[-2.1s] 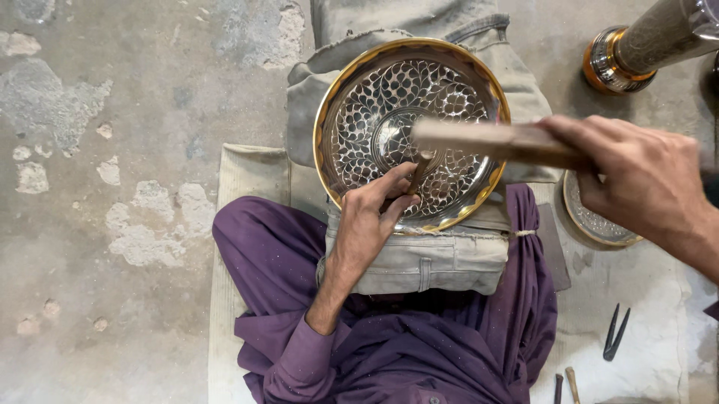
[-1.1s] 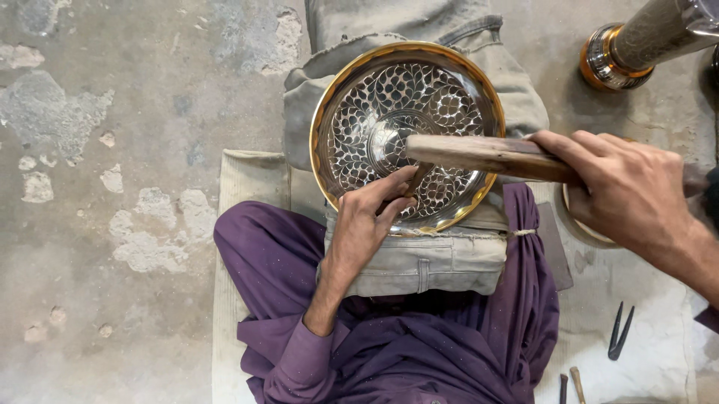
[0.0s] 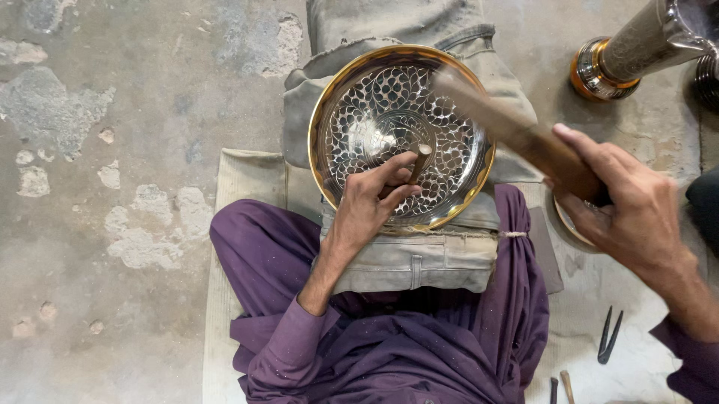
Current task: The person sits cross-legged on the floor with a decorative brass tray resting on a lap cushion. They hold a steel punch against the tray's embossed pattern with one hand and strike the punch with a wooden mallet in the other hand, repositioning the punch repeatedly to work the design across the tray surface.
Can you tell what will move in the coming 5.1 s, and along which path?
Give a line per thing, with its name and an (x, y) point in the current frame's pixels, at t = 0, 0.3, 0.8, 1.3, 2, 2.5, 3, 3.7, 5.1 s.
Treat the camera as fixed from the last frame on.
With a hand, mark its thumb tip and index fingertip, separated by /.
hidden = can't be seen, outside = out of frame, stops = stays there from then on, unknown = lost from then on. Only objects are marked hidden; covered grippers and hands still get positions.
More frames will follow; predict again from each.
wooden mallet stick: (534, 143) (539, 158) (544, 160) (545, 155) (558, 120) (553, 140) (542, 148) (563, 116) (553, 155)
right hand: (553, 188)/(564, 129) (565, 179)/(555, 126) (572, 176)/(551, 132) (575, 175)/(556, 129) (576, 169)/(566, 112) (586, 169)/(571, 112) (578, 169)/(563, 121) (587, 161)/(575, 113) (562, 167)/(545, 125)

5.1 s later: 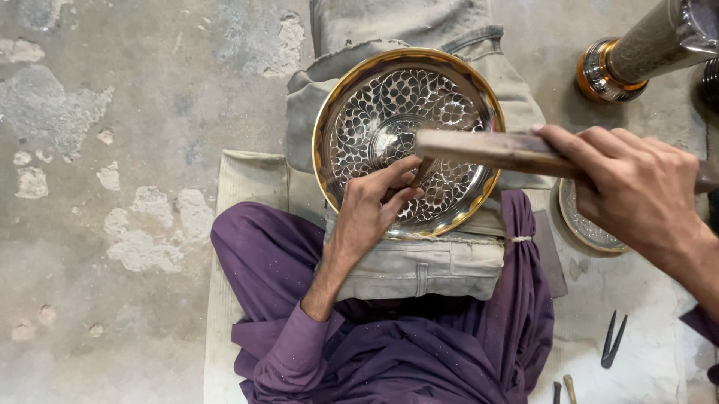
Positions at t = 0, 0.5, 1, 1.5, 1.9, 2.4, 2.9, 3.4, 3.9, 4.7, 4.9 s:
wooden mallet stick: (556, 157) (555, 157) (555, 156) (554, 158) (559, 133) (553, 141) (547, 149) (553, 155) (552, 161) (555, 151) (551, 163)
right hand: (565, 169)/(549, 127) (575, 169)/(549, 128) (579, 166)/(565, 124) (575, 168)/(564, 124) (580, 164)/(574, 121) (573, 167)/(569, 114) (578, 167)/(570, 125) (594, 174)/(567, 127) (584, 174)/(563, 134) (577, 178)/(578, 123) (584, 185)/(563, 139)

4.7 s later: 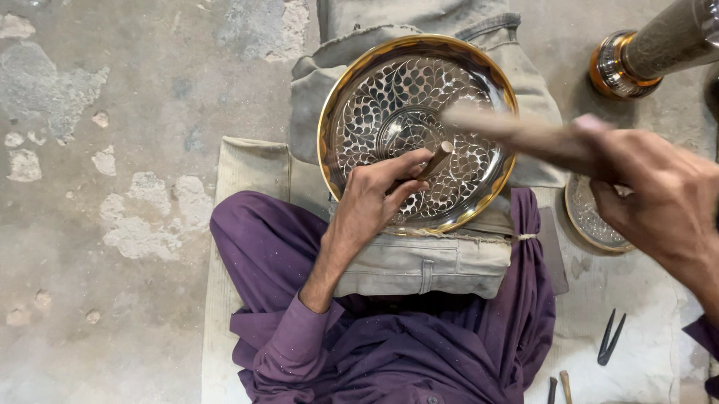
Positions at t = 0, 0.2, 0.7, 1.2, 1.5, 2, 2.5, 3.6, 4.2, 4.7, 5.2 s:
wooden mallet stick: (562, 147) (557, 159) (602, 119) (576, 162) (609, 146) (550, 125) (526, 146) (552, 163) (540, 178) (539, 180) (571, 165)
steel punch: (434, 164) (432, 164) (434, 164) (433, 162) (411, 169) (424, 166) (422, 165) (431, 169) (429, 176) (430, 179) (436, 177)
left hand: (421, 185)/(428, 148) (419, 185)/(427, 149) (418, 184)/(430, 149) (417, 181)/(429, 150) (413, 186)/(412, 157) (419, 193)/(424, 156) (416, 191)/(422, 153) (422, 195)/(431, 156) (422, 199)/(433, 162) stops
right hand: (583, 175)/(587, 119) (589, 182)/(571, 135) (593, 177)/(596, 110) (568, 188)/(579, 130) (564, 219)/(594, 161) (544, 203)/(562, 145) (554, 187)/(545, 128) (559, 200)/(557, 157) (564, 210)/(547, 161) (568, 215)/(553, 165) (571, 209)/(577, 150)

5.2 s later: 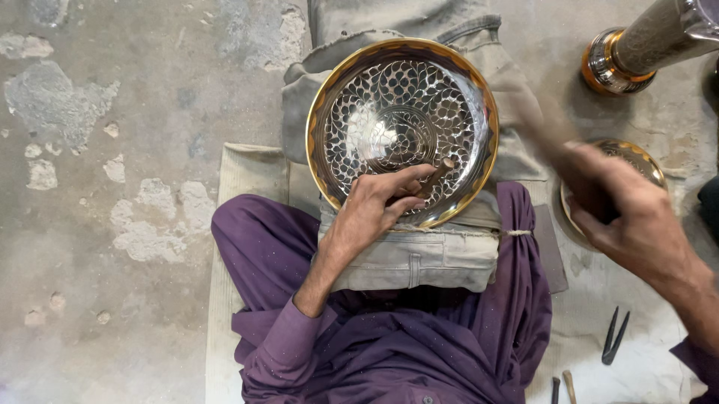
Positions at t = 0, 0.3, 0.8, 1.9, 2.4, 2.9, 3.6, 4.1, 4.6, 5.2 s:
wooden mallet stick: (567, 163) (539, 185) (556, 182) (541, 190) (542, 151) (540, 158) (539, 175) (540, 181) (539, 184) (566, 173)
right hand: (570, 207)/(573, 147) (563, 216)/(550, 167) (562, 216)/(550, 171) (555, 229)/(561, 172) (566, 199)/(570, 138) (575, 198)/(564, 139) (580, 209)/(558, 160) (576, 216)/(552, 166) (570, 221)/(553, 166) (561, 220)/(578, 167)

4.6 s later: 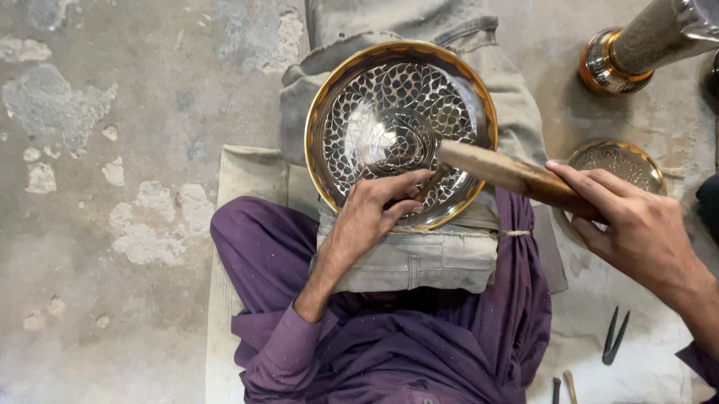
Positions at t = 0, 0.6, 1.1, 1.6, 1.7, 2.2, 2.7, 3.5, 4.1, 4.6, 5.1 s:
wooden mallet stick: (539, 184) (566, 172) (532, 208) (541, 179) (548, 166) (548, 163) (551, 179) (554, 142) (560, 160) (570, 168) (562, 173)
left hand: (419, 203)/(430, 167) (418, 208)/(435, 175) (419, 212)/(438, 178) (421, 204)/(428, 167) (421, 204)/(428, 166) (422, 203)/(431, 165) (425, 197)/(432, 164) (434, 197)/(431, 162) (436, 198)/(437, 162) (434, 203)/(440, 160) (434, 201)/(444, 163)
right hand: (570, 220)/(553, 166) (561, 219)/(577, 167) (560, 239)/(553, 194) (571, 216)/(564, 163) (578, 211)/(575, 153) (584, 204)/(570, 145) (594, 213)/(569, 156) (600, 174)/(583, 113) (609, 194)/(575, 135) (610, 203)/(581, 147) (605, 208)/(581, 149)

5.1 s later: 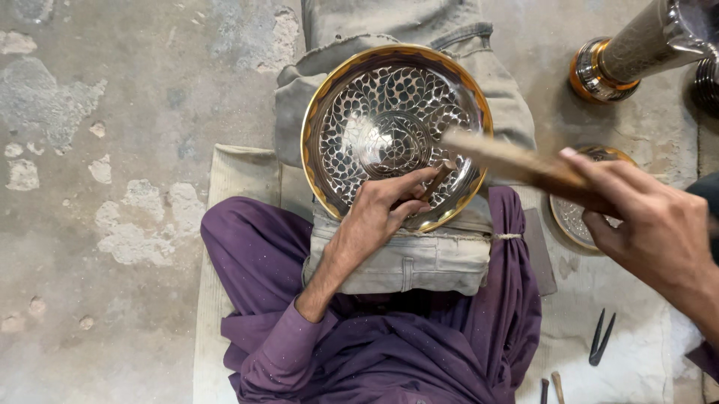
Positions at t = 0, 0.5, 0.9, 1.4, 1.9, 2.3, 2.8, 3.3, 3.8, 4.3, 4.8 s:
wooden mallet stick: (550, 177) (559, 183) (543, 197) (544, 205) (632, 221) (542, 122) (515, 145) (525, 147) (527, 146) (506, 118) (500, 104)
steel punch: (436, 182) (440, 183) (440, 187) (443, 191) (403, 169) (397, 171) (387, 174) (383, 175) (385, 173) stops
left hand: (426, 204)/(436, 166) (422, 207)/(439, 172) (425, 208)/(442, 171) (426, 214)/(448, 177) (399, 197)/(400, 160) (401, 195)/(396, 163) (397, 192)/(386, 159) (393, 191)/(381, 161) (395, 193)/(380, 157) (395, 193)/(386, 160) (398, 195)/(387, 162)
right hand: (591, 212)/(570, 155) (584, 219)/(583, 159) (577, 232)/(562, 183) (558, 234)/(566, 188) (559, 231)/(594, 206) (531, 210)/(545, 153) (542, 169)/(519, 122) (540, 158)/(501, 114) (543, 159)/(504, 113) (544, 154)/(507, 120) (540, 162)/(521, 116)

